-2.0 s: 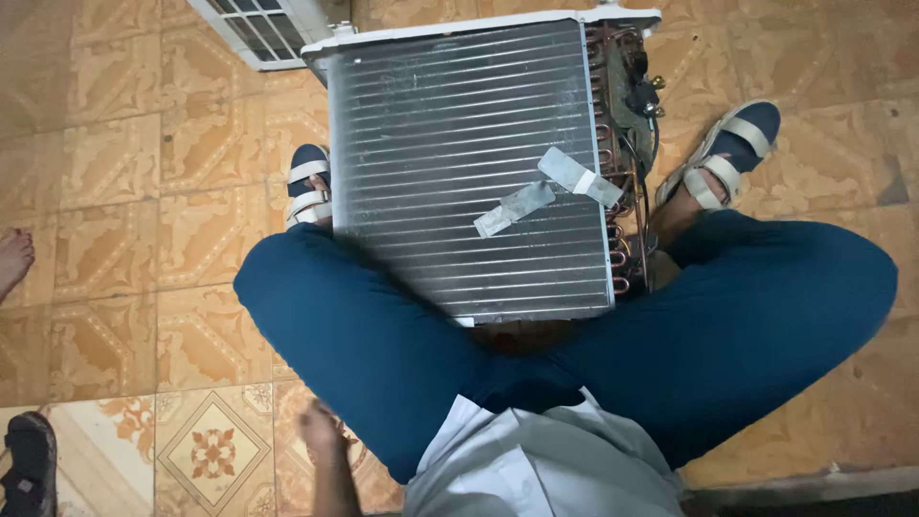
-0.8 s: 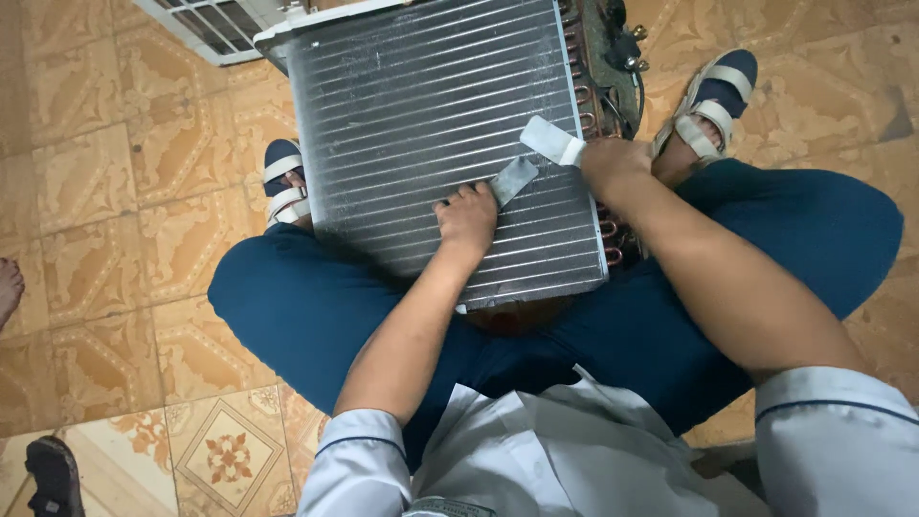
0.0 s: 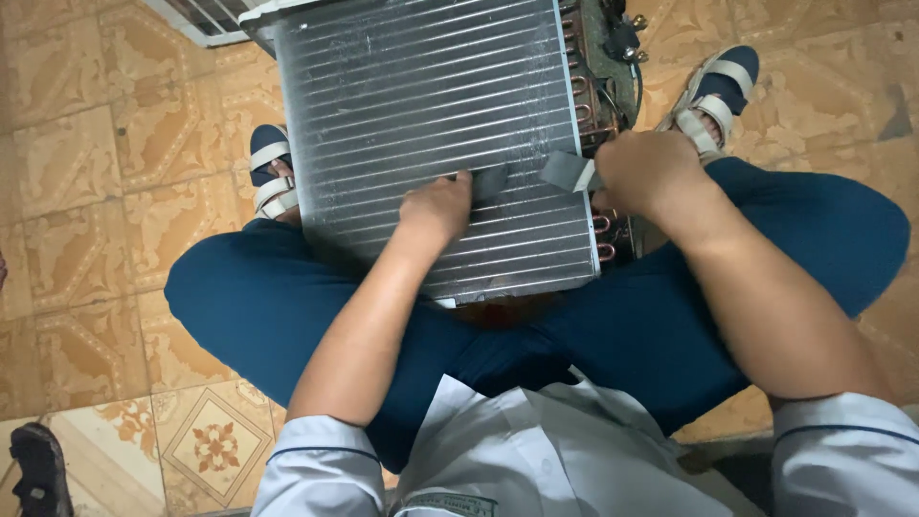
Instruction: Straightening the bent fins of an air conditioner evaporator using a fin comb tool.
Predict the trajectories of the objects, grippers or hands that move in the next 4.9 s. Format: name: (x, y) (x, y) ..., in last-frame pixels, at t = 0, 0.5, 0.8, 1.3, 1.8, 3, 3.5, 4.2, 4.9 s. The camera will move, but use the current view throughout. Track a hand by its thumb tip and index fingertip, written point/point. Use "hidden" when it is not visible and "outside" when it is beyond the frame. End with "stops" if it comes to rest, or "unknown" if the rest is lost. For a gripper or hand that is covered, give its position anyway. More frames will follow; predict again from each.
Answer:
gray metal fin comb blade: (471, 190) (481, 201) (492, 196) (498, 192) (502, 191) (503, 190) (508, 189) (494, 180) (494, 181)
metal fin comb blade with white band: (582, 174) (578, 174) (576, 180) (568, 172) (559, 177) (555, 177) (546, 179) (563, 161) (550, 164)
left hand: (454, 196)/(460, 186) (464, 212)/(468, 196) (477, 208)/(480, 191) (483, 205)/(483, 196) (487, 211)/(485, 201) (497, 212)/(488, 202) (499, 221)/(493, 199) (484, 201)/(482, 179) (481, 201)/(481, 184)
right hand: (595, 199)/(627, 181) (603, 178)/(614, 178) (596, 173)/(601, 183) (594, 166)/(597, 172) (583, 171)/(587, 177) (573, 169)/(577, 182) (558, 184)/(563, 189) (587, 164)/(589, 166) (565, 159)/(565, 161)

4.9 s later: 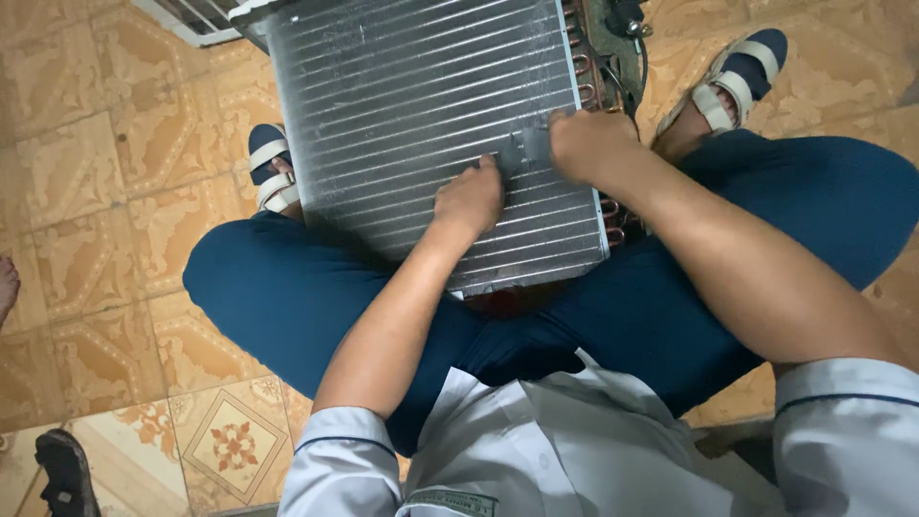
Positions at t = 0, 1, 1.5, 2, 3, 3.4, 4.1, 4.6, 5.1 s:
left hand: (483, 187)/(484, 170) (490, 186)/(486, 167) (491, 189)/(486, 168) (493, 185)/(491, 163) (492, 176)/(484, 154) (499, 184)/(491, 158) (498, 183)/(488, 162) (502, 183)/(496, 164) (476, 177)/(479, 148)
right hand: (569, 140)/(569, 141) (570, 144)/(569, 158) (570, 146)/(569, 162) (564, 158)/(562, 166) (558, 150)/(567, 151) (562, 148)/(571, 157) (559, 154)/(564, 158) (545, 154)/(561, 159) (575, 137)/(565, 125)

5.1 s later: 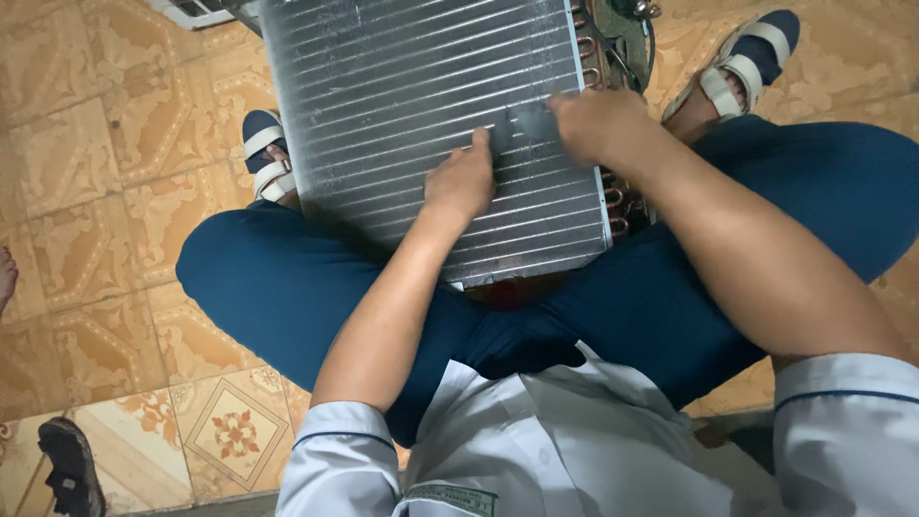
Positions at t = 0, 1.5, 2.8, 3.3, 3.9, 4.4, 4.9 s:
gray metal fin comb blade: (491, 146) (500, 159) (499, 155) (499, 153) (502, 158) (509, 158) (502, 145)
metal fin comb blade with white band: (553, 122) (550, 138) (550, 135) (547, 137) (545, 140) (541, 143) (549, 125)
left hand: (476, 171)/(480, 142) (489, 186)/(487, 164) (489, 185)/(483, 155) (486, 187)/(484, 155) (494, 188)/(489, 165) (497, 188)/(500, 162) (490, 165)/(490, 143)
right hand: (577, 130)/(568, 117) (570, 138)/(567, 144) (566, 139)/(571, 147) (565, 147)/(567, 153) (566, 149)/(564, 155) (546, 151)/(560, 157) (563, 137)/(563, 139)

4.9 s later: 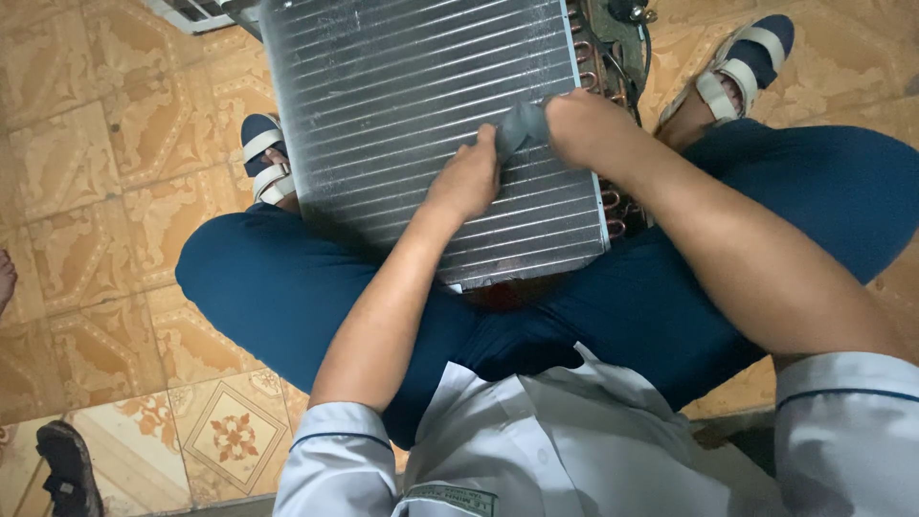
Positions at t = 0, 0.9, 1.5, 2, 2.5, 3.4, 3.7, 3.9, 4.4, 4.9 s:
gray metal fin comb blade: (501, 144) (501, 160) (503, 158) (504, 160) (508, 161) (507, 162) (507, 161) (506, 161) (509, 154) (495, 137)
metal fin comb blade with white band: (549, 124) (547, 141) (547, 139) (546, 140) (546, 142) (546, 147) (547, 144) (546, 144) (551, 129) (561, 115)
left hand: (489, 164)/(489, 142) (489, 190)/(486, 160) (498, 183)/(489, 155) (497, 188)/(496, 170) (503, 188)/(496, 164) (503, 187)/(497, 168) (501, 188)/(496, 166) (502, 190)/(498, 169) (507, 146)/(507, 152) (494, 148)/(482, 136)
right hand: (562, 136)/(562, 138) (570, 155)/(569, 157) (571, 151)/(567, 155) (572, 157)/(565, 156) (567, 155)/(561, 152) (568, 170)/(568, 171) (567, 158)/(564, 155) (566, 158)/(561, 150) (571, 149)/(571, 148) (578, 124)/(578, 123)

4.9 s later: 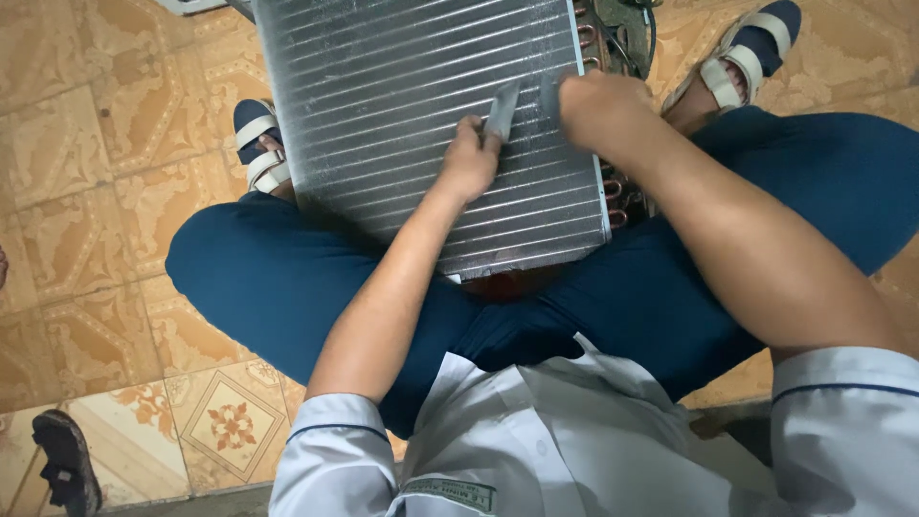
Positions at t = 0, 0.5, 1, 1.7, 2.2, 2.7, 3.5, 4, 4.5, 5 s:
gray metal fin comb blade: (494, 126) (496, 147) (500, 153) (504, 157) (504, 155) (506, 153) (498, 145) (499, 151) stops
metal fin comb blade with white band: (561, 103) (552, 124) (546, 134) stops
left hand: (493, 137)/(481, 125) (490, 166)/(482, 149) (497, 181)/(489, 169) (500, 186)/(489, 169) (500, 185)/(489, 168) (499, 184)/(490, 157) (492, 172)/(482, 147) (493, 179)/(483, 158) stops
right hand: (580, 113)/(579, 112) (574, 135)/(571, 132) (568, 146)/(567, 151) (573, 159)/(572, 150) (572, 153)/(572, 154) (571, 151)/(568, 149) (574, 143)/(563, 143) (567, 143)/(565, 145) stops

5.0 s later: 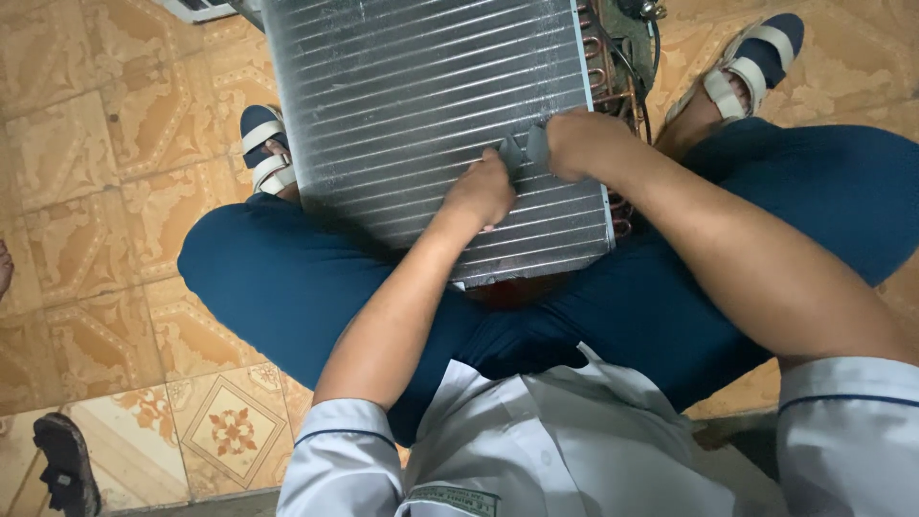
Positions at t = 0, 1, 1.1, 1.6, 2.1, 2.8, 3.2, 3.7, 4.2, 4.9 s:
left hand: (500, 194)/(490, 175) (508, 191)/(495, 179) (508, 190)/(496, 179) (511, 194)/(502, 178) (514, 202)/(510, 184) (510, 196)/(506, 185) (510, 195)/(504, 186) (509, 194)/(500, 180) (511, 201)/(500, 186) (508, 192)/(499, 175)
right hand: (571, 155)/(571, 161) (567, 156)/(570, 158) (566, 157)/(570, 160) (559, 162)/(569, 179) (557, 157)/(560, 163) (558, 159)/(562, 163) (557, 164)/(563, 175) (559, 160)/(566, 175) (559, 163)/(570, 173) (557, 156)/(567, 165)

